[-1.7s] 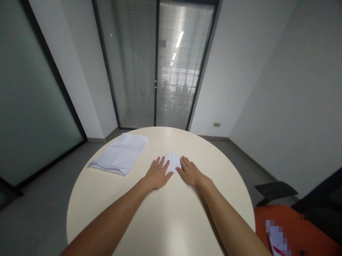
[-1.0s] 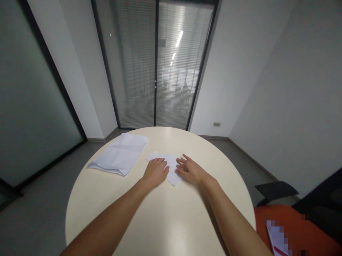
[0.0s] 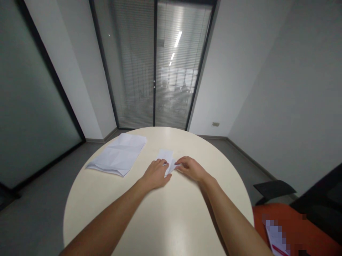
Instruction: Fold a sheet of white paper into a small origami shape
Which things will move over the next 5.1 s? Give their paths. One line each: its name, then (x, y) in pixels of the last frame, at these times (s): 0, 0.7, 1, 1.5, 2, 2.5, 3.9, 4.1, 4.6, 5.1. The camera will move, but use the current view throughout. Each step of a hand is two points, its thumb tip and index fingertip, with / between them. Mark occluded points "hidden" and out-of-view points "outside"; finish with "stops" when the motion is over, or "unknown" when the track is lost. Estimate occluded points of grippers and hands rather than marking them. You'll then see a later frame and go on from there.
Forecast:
left hand: (170, 174)/(169, 168) (166, 165)/(169, 165) (163, 156)/(164, 157) (161, 156)/(160, 154) (163, 166)/(166, 160) (170, 175)/(172, 164) (172, 175)/(172, 166) (169, 171)/(166, 163) (170, 173)/(172, 165) (170, 174)/(176, 167)
right hand: (176, 167)/(175, 165) (179, 164)/(176, 164) (181, 159)/(180, 158) (183, 157)/(182, 150) (184, 162)/(181, 155) (176, 161)/(172, 157) (178, 166)/(173, 164) (178, 166)/(174, 163) (178, 167)/(178, 162) (178, 167)/(181, 165)

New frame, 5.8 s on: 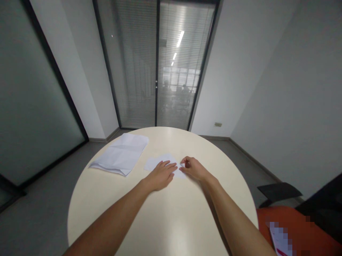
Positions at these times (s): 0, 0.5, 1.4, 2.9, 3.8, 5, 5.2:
left hand: (173, 174)/(179, 168) (173, 175)/(178, 167) (178, 174)/(180, 165) (175, 174)/(175, 165) (162, 165)/(157, 161) (158, 162)/(158, 164) (157, 163)/(157, 166)
right hand: (181, 168)/(181, 165) (181, 167)/(179, 170) (182, 172)/(183, 174) (182, 167)/(182, 170) (179, 169)/(185, 170) (171, 171)/(180, 160) (171, 170)/(180, 160)

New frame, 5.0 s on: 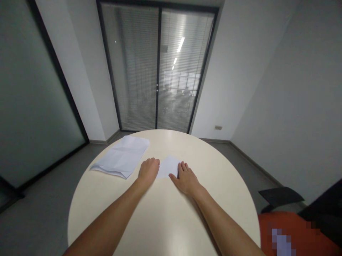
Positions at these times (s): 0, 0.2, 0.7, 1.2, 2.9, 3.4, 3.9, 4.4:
left hand: (158, 165)/(158, 167) (157, 166)/(157, 169) (169, 174)/(165, 167) (171, 172)/(164, 162) (163, 174)/(164, 170) stops
right hand: (171, 174)/(180, 163) (171, 173)/(180, 163) (172, 172)/(180, 162) (173, 171)/(181, 162) (178, 174)/(178, 161) (175, 176)/(177, 162) (175, 175)/(175, 164) (177, 174)/(173, 167)

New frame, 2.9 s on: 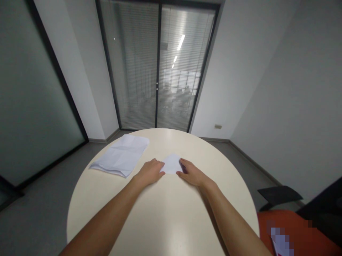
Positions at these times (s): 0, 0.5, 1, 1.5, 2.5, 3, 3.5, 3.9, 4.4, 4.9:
left hand: (163, 172)/(164, 168) (164, 172)/(165, 169) (164, 172)/(165, 169) (163, 170)/(164, 168) (162, 165)/(162, 167) (161, 162)/(161, 161) (162, 163)/(162, 161) (161, 163)/(162, 161) (163, 165)/(168, 166) (170, 174)/(173, 165)
right hand: (178, 173)/(178, 160) (176, 174)/(177, 161) (175, 174)/(175, 163) (177, 173)/(173, 166) (190, 167)/(187, 162) (191, 164)/(189, 163) (190, 163)/(189, 162) (190, 164)/(189, 161) (175, 170)/(172, 164) (174, 173)/(178, 163)

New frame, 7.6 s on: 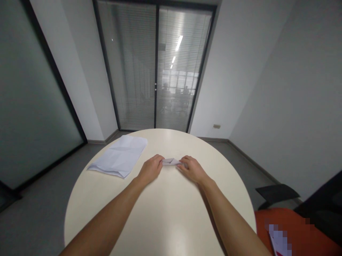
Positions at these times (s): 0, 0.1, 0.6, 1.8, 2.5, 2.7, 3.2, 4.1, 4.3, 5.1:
left hand: (161, 161)/(165, 161) (161, 160)/(164, 160) (159, 166)/(164, 159) (174, 175)/(175, 171) (168, 173)/(168, 163) (168, 172)/(163, 162) (172, 176)/(174, 167) (177, 179)/(175, 168) (176, 179)/(175, 168) (173, 181)/(174, 168)

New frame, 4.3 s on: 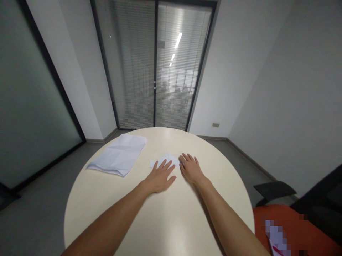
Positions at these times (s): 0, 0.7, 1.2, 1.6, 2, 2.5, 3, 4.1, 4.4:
left hand: (175, 177)/(175, 166) (173, 179)/(173, 166) (171, 171)/(170, 163) stops
right hand: (181, 165)/(179, 158) (175, 166)/(171, 160) (173, 167)/(171, 159) (179, 166)/(180, 159) (181, 166)/(182, 161) (181, 166)/(179, 162) (180, 169)/(180, 171) (174, 169)/(179, 165) (174, 169)/(179, 165)

